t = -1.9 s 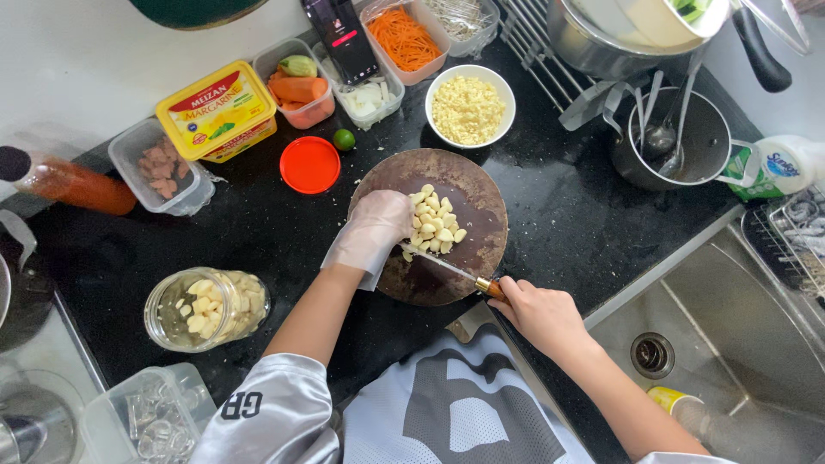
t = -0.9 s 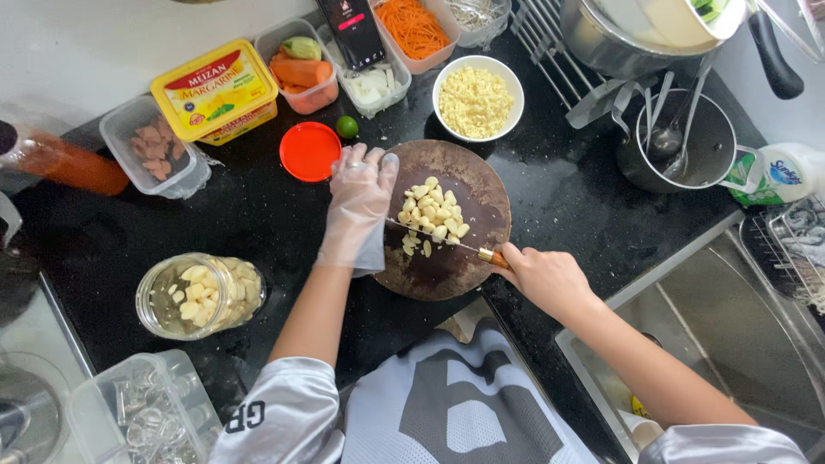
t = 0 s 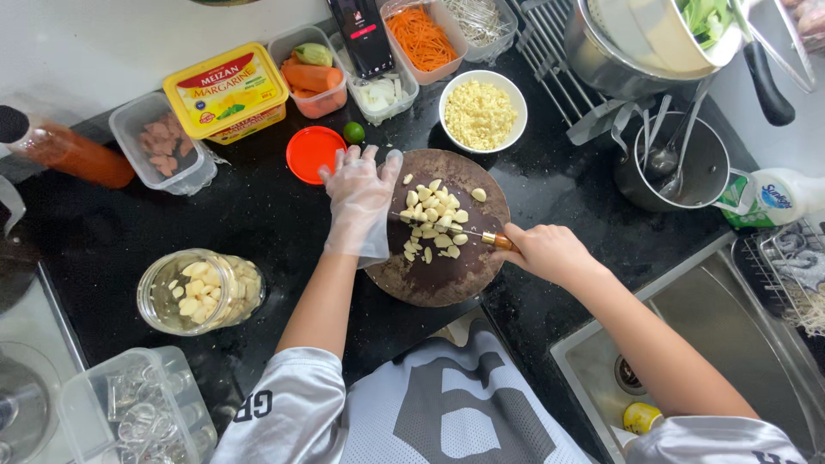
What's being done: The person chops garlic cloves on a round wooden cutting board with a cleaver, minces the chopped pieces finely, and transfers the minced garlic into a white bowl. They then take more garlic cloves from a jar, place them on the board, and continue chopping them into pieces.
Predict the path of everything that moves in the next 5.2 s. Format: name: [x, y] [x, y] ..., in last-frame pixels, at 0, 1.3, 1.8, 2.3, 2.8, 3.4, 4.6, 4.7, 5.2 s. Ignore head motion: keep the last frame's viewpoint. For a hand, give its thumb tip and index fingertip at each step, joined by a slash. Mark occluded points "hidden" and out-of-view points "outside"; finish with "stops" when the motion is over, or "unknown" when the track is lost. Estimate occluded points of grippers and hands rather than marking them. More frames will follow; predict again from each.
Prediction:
cleaver with wooden handle: [458, 231] [463, 207] [458, 210] [458, 217] [456, 226] [456, 205] [457, 200] [452, 202] [450, 214]
left hand: [396, 155]/[373, 147] [392, 140]/[368, 135] [388, 135]/[366, 126] [395, 134]/[375, 123] [398, 139]/[380, 126] [388, 129]/[370, 121] [388, 123]/[368, 115] [387, 123]/[368, 115] [391, 127]/[377, 117]
right hand: [494, 256]/[517, 241] [496, 222]/[516, 213] [495, 229]/[521, 223] [489, 241]/[515, 237] [485, 251]/[511, 247] [494, 225]/[520, 220] [489, 217]/[504, 211] [488, 220]/[507, 215] [482, 235]/[507, 234]

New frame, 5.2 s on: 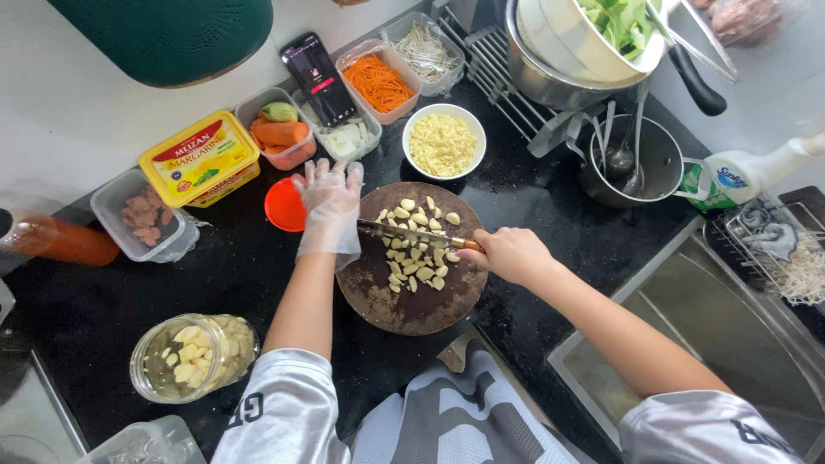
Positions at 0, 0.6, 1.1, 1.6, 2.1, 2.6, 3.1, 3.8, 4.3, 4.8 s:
cleaver with wooden handle: [428, 237] [428, 229] [434, 213] [435, 226] [430, 221] [429, 230] [427, 223] [427, 229] [422, 241] [442, 280]
left hand: [359, 165]/[346, 156] [356, 163]/[340, 157] [355, 159]/[336, 158] [363, 162]/[349, 156] [356, 160]/[343, 161] [362, 160]/[349, 154] [356, 164]/[345, 150] [367, 162]/[354, 151] [374, 160]/[363, 139] [376, 208]/[358, 193]
right hand: [460, 253]/[485, 248] [460, 243]/[480, 233] [462, 227]/[480, 220] [459, 243]/[478, 238] [462, 235]/[488, 230] [461, 250]/[484, 246] [455, 242]/[485, 237] [450, 249]/[473, 246] [440, 265]/[464, 269] [478, 304]/[510, 302]

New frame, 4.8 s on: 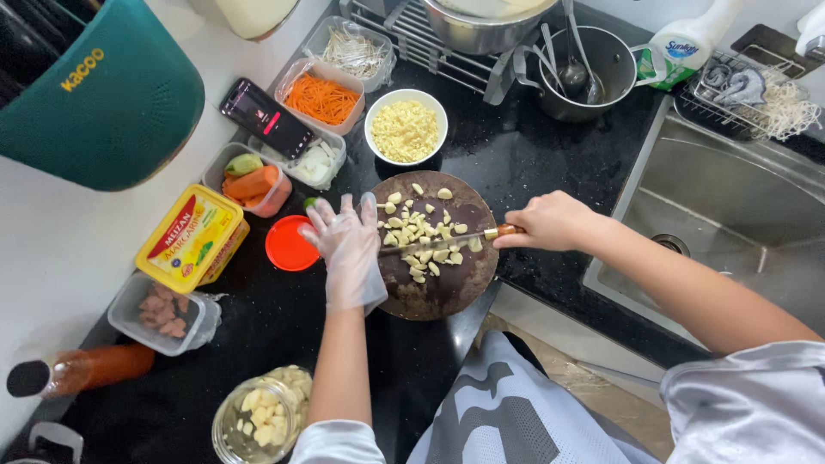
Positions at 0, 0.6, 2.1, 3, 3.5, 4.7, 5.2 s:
cleaver with wooden handle: [454, 240] [452, 240] [444, 210] [429, 195] [431, 198] [426, 192] [437, 189]
pile of garlic cloves and pieces: [421, 236] [421, 236] [421, 236] [421, 236] [421, 236] [400, 220] [398, 214]
left hand: [367, 201]/[344, 196] [361, 209]/[343, 206] [408, 225]/[403, 231] [409, 216]/[395, 224] [409, 219]/[395, 223] [471, 218]/[447, 184] [449, 211]/[401, 191]
right hand: [496, 246]/[523, 233] [492, 243]/[517, 226] [347, 169]/[339, 150] [296, 150]/[284, 142] [344, 150]/[345, 142] [474, 232]/[473, 227] [479, 230]/[482, 228]

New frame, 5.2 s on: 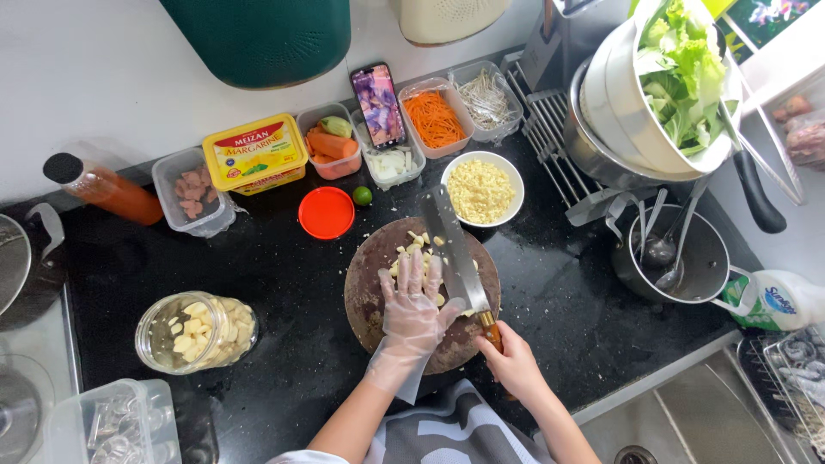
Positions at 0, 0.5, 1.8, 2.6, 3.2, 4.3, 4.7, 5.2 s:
cleaver with wooden handle: [468, 276] [472, 295] [536, 316] [504, 309] [460, 303] [471, 317] [445, 329] [438, 332]
pile of garlic cloves and pieces: [421, 269] [431, 280] [430, 282] [427, 298] [430, 305] [419, 290] stops
left hand: [461, 305]/[434, 259] [451, 284]/[411, 247] [415, 285]/[384, 247] [419, 250]/[410, 230] [426, 273]/[412, 251] [418, 274]/[416, 238] [417, 251]/[397, 228] [408, 253]/[384, 233]
right hand: [476, 340]/[480, 339] [494, 347]/[497, 346] [564, 365]/[570, 347] [529, 360]/[532, 350] [481, 351]/[482, 344] [504, 355]/[506, 345] [477, 359]/[491, 352] [461, 358]/[486, 351]

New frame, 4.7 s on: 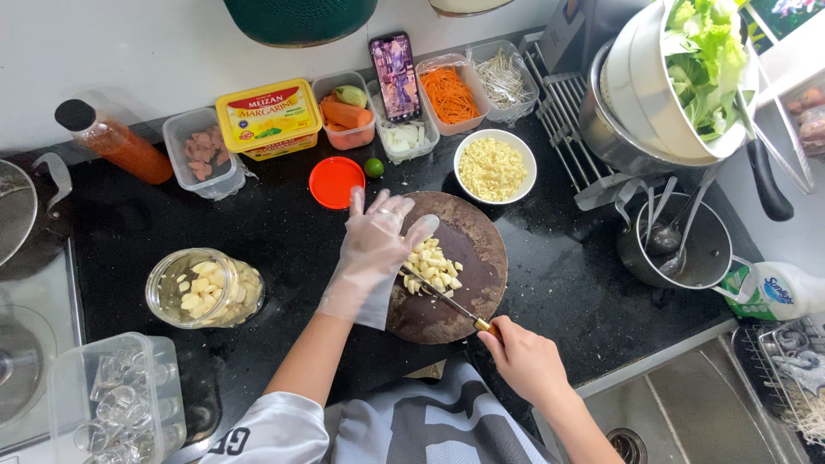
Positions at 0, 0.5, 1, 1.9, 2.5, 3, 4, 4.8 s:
cleaver with wooden handle: [452, 304] [444, 308] [447, 295] [441, 299] [440, 299] [442, 296] [444, 286] [448, 273]
left hand: [429, 224]/[408, 202] [419, 227]/[395, 207] [410, 215]/[388, 199] [409, 216]/[385, 202] [406, 206]/[386, 195] [400, 205]/[381, 196] stops
right hand: [482, 335]/[496, 329] [465, 335]/[490, 329] [470, 321]/[495, 315] [464, 325]/[489, 316] [463, 327]/[488, 321] [467, 327]/[492, 318] [466, 309]/[492, 299] [468, 295]/[494, 282]

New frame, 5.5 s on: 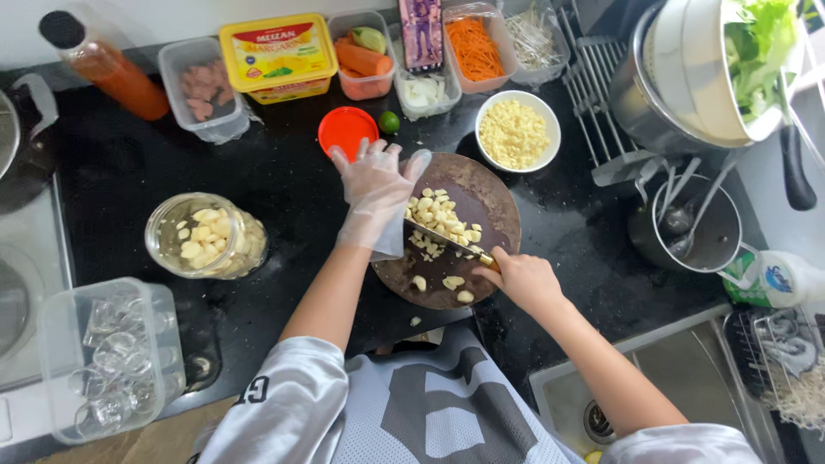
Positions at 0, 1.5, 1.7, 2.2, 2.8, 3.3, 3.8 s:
cleaver with wooden handle: [456, 245] [492, 217] [467, 263] [457, 271] [468, 257] [470, 251] [470, 244]
left hand: [421, 156]/[394, 146] [458, 247]/[446, 203] [422, 200]/[413, 164] [427, 189]/[404, 154] [426, 181]/[399, 154] [420, 178]/[392, 152] [409, 168]/[385, 140]
right hand: [477, 274]/[502, 264] [513, 273]/[517, 280] [493, 295]/[510, 293] [473, 297]/[498, 295] [491, 279]/[516, 273] [493, 273]/[518, 265] [499, 270]/[519, 261]

